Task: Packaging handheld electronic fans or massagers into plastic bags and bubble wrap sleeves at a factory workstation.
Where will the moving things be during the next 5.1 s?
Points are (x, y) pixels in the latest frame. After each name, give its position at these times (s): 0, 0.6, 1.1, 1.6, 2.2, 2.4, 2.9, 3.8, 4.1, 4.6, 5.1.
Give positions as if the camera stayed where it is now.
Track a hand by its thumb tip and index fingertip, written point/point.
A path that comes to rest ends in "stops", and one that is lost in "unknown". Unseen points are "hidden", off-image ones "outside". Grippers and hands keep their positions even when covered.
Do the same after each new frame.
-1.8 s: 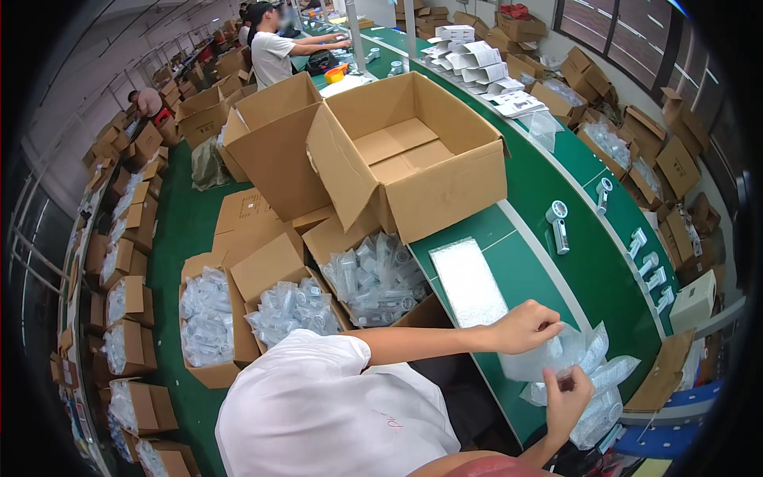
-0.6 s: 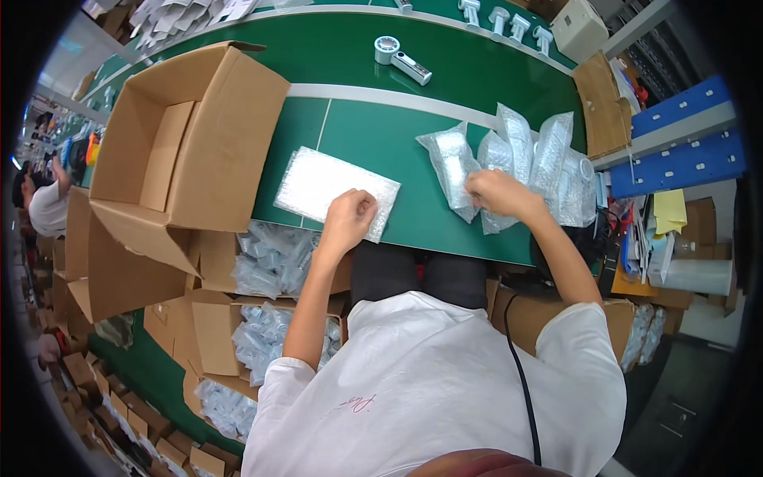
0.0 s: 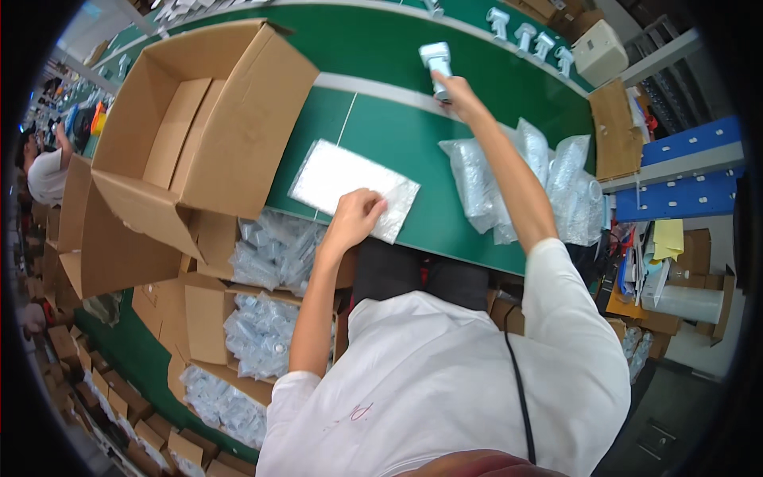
bunch of bubble-wrapped fans: (554, 165) (554, 165) (554, 165) (554, 165) (554, 165) (554, 165) (554, 165) (554, 165) (554, 165) (543, 162) (566, 175)
light blue handheld fan: (438, 69) (408, 206) (508, 200) (485, 227) (571, 407) outside (434, 444) (423, 426) hidden hidden hidden
bubble wrap sleeve: (354, 188) (351, 180) (482, 135) (464, 224) (581, 418) (495, 476) (428, 439) (416, 421) hidden hidden hidden
left hand: (382, 208)/(375, 209) (349, 166)/(355, 170) (458, 194)/(438, 203) (480, 170)/(458, 193) (485, 218)/(521, 205) (470, 196)/(504, 199) (483, 187)/(501, 186) (524, 191)/(547, 169) (531, 181)/(540, 158) (543, 158)/(534, 148) (596, 150)/(588, 137)
right hand: (436, 89)/(441, 91) (400, 226)/(407, 200) (486, 196)/(470, 183) (492, 238)/(516, 215) (581, 422)/(585, 422) outside (430, 449)/(426, 446) (418, 435)/(419, 431) (512, 463)/(514, 465) (566, 392)/(572, 387) (521, 203)/(557, 192)

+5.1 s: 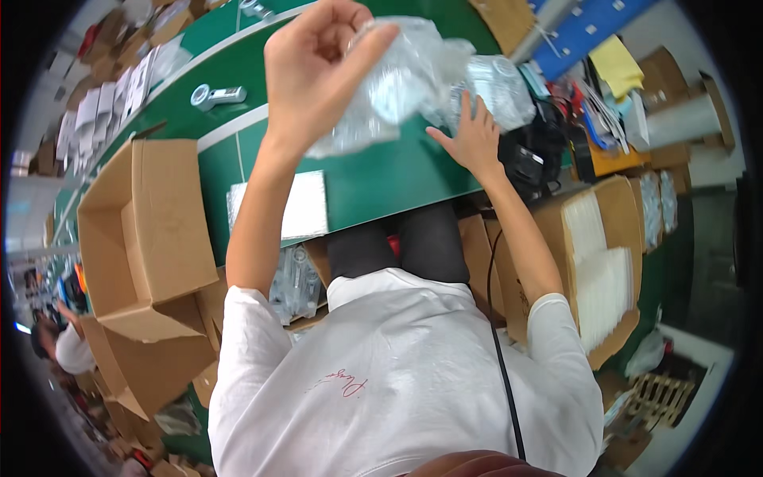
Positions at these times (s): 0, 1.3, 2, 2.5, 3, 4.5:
bubble-wrapped blue fan: (381, 134) (381, 134) (633, 412) (501, 394) hidden hidden
bubble-wrapped blue fan: hidden (432, 97) (638, 412) (503, 395) hidden hidden
bunch of bubble-wrapped fans: (387, 83) (427, 223) (619, 273) (598, 362) (504, 393) hidden
left hand: (391, 38)/(374, 34) (371, 143)/(356, 163) (604, 230)/(602, 208) (600, 339)/(607, 332) (498, 410)/(504, 408) (473, 119)/(503, 102)
right hand: (434, 128)/(462, 95) (427, 117)/(427, 124) (623, 423)/(610, 425) (511, 407)/(504, 406) (462, 379)/(471, 367) (479, 353)/(481, 352)

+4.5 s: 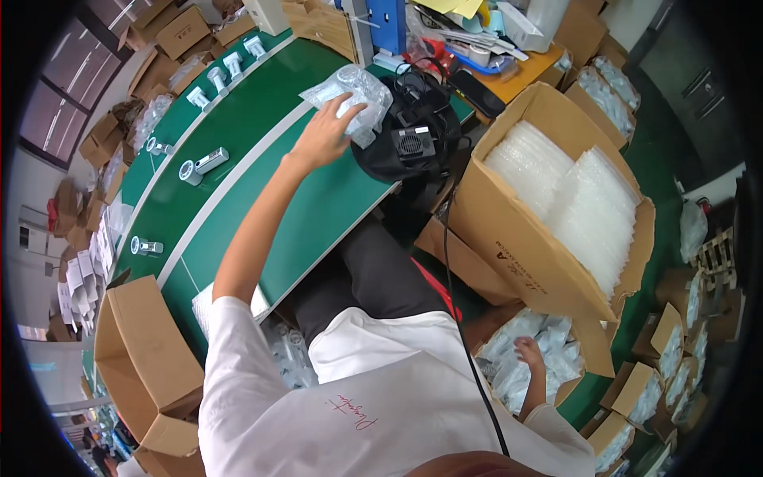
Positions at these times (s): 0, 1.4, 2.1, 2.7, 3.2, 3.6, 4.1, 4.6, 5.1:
bubble-wrapped blue fan: (352, 101) (523, 373) hidden hidden hidden hidden hidden hidden hidden
light blue handheld fan: (203, 165) (203, 165) (203, 165) (203, 165) (174, 153) (149, 186) (259, 157) (277, 195) (319, 216)
bubble wrap sleeve: (227, 310) (227, 310) (227, 310) (241, 302) (252, 297) (243, 298) (234, 304) (244, 285) (257, 288)
left hand: (351, 135)/(362, 103) (469, 330)/(477, 319) (242, 324)/(208, 307) unknown
right hand: (518, 345)/(520, 342) (528, 360)/(519, 351) (498, 322)/(506, 316) (257, 109)/(260, 83) (259, 104)/(267, 102) (276, 120)/(252, 134) (316, 168)/(306, 137) (324, 204)/(312, 179) (334, 235)/(331, 207)

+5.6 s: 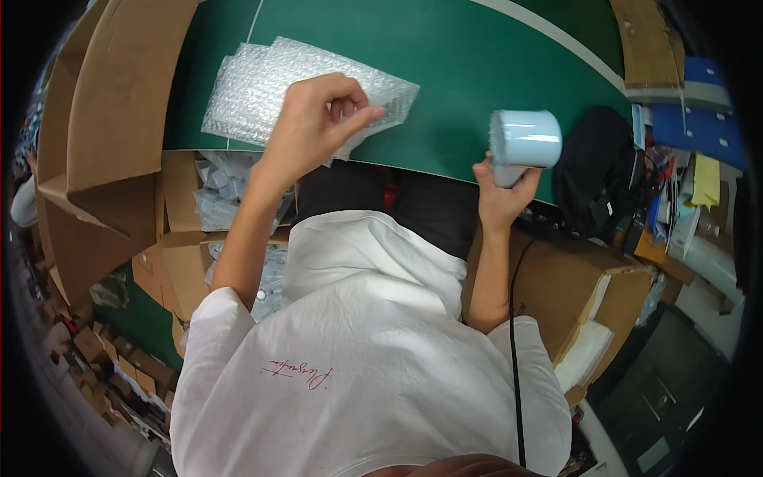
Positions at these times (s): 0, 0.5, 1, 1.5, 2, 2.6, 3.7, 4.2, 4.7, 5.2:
light blue handheld fan: (521, 145) (474, 115) (410, 122) (416, 114) (509, 87) (507, 123) (591, 93) (600, 91) stops
bubble wrap sleeve: (340, 95) (339, 97) (329, 89) (390, 68) (500, 42) (504, 82) (592, 88) (601, 88) stops
light blue handheld fan: outside outside outside outside outside outside outside outside (526, 56) (493, 87)
bubble wrap sleeve: (253, 93) (253, 93) (253, 93) (253, 93) (253, 93) (253, 93) (296, 72) (288, 73) (291, 78) (246, 67)
left hand: (375, 117)/(362, 121) (384, 114)/(376, 117) (375, 70)/(372, 86) (472, 113)/(462, 112) (543, 155)/(531, 158) (535, 191)/(528, 196) (352, 105)/(343, 91) (355, 96)/(344, 93) (358, 86)/(347, 85) (177, 81)/(175, 67)
right hand: (472, 162)/(512, 144) (460, 159)/(488, 116) (441, 151)/(447, 114) (482, 136)/(490, 104) (564, 147)/(569, 120) (560, 177)/(538, 158) (574, 127)/(578, 119) outside (491, 62)/(507, 48) (474, 87)/(496, 75)

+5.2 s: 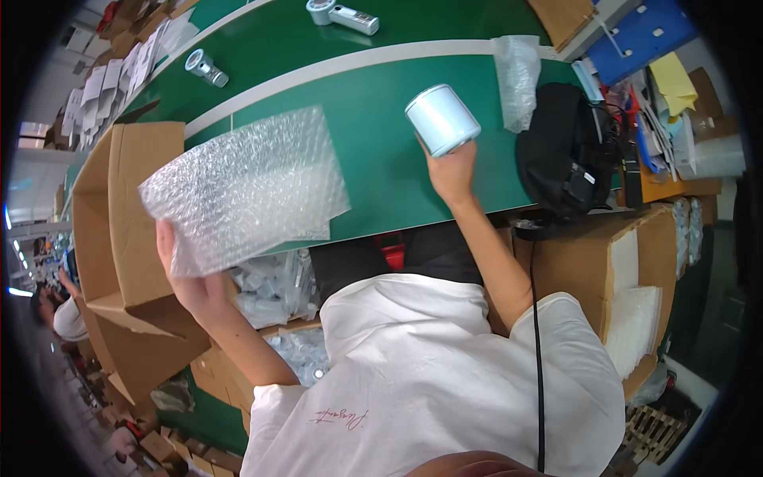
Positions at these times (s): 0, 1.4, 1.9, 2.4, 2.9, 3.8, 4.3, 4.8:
light blue handheld fan: (442, 123) (309, 190) (367, 173) (406, 142) (415, 174) (459, 67) (457, 90) (457, 90)
bubble wrap sleeve: (238, 191) (279, 213) (319, 153) (358, 115) (401, 179) (457, 64) (458, 87) (458, 87)
light blue handheld fan: (342, 16) (342, 16) (342, 16) (342, 16) (342, 16) (342, 16) outside outside
bubble wrap sleeve: (249, 230) (249, 230) (249, 230) (249, 230) (249, 230) (271, 203) (256, 210) (293, 185)
left hand: (191, 216)/(186, 205) (259, 196)/(269, 205) (330, 190)/(323, 206) (429, 181)/(413, 199) (398, 122)/(385, 149) (321, 197)/(310, 204) (239, 222)/(245, 209) (314, 179)/(297, 172)
right hand: (419, 136)/(430, 116) (339, 212)/(325, 185) (393, 189)/(387, 166) (471, 169)/(426, 168) (445, 183)/(442, 153) (495, 86)/(499, 85) (463, 4)/outside (471, 1)/outside

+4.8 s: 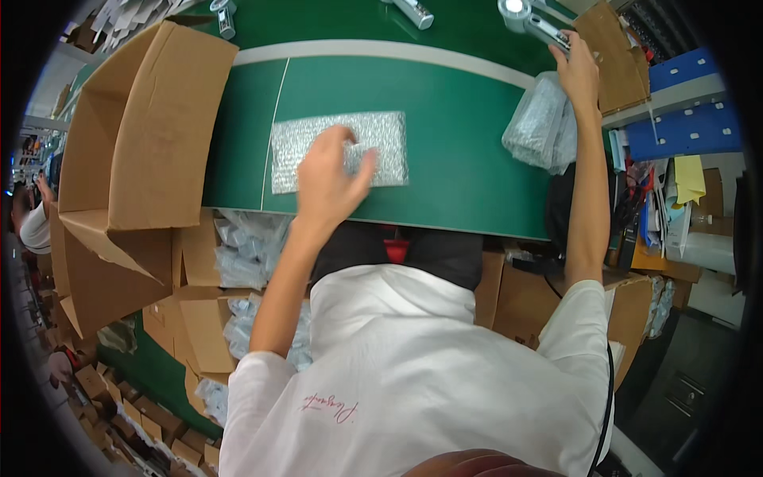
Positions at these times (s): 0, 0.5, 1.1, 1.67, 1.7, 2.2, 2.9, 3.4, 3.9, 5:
light blue handheld fan: (533, 23) (455, 130) (406, 158) (456, 161) (463, 164) (463, 193) (415, 197) (443, 185) (411, 182) (358, 175)
bubble wrap sleeve: (340, 151) (336, 148) (323, 152) (406, 120) (419, 111) (407, 167) (389, 183) (456, 177) (428, 183) (374, 169)
left hand: (363, 153)/(348, 141) (383, 153)/(373, 157) (352, 133)/(356, 140) (405, 175)/(398, 169) (415, 187)/(409, 180) (472, 184)/(465, 187) (440, 157)/(434, 169) (435, 149)/(424, 152) (448, 176)/(416, 137) (394, 117)/(383, 119)
right hand: (550, 48)/(560, 38) (462, 170)/(471, 149) (434, 184)/(439, 159) (488, 179)/(487, 154) (494, 185)/(486, 164) (495, 212)/(485, 180) (460, 201)/(459, 178) (515, 159)/(515, 150) (490, 156)/(481, 142) (566, 130)/(572, 129)

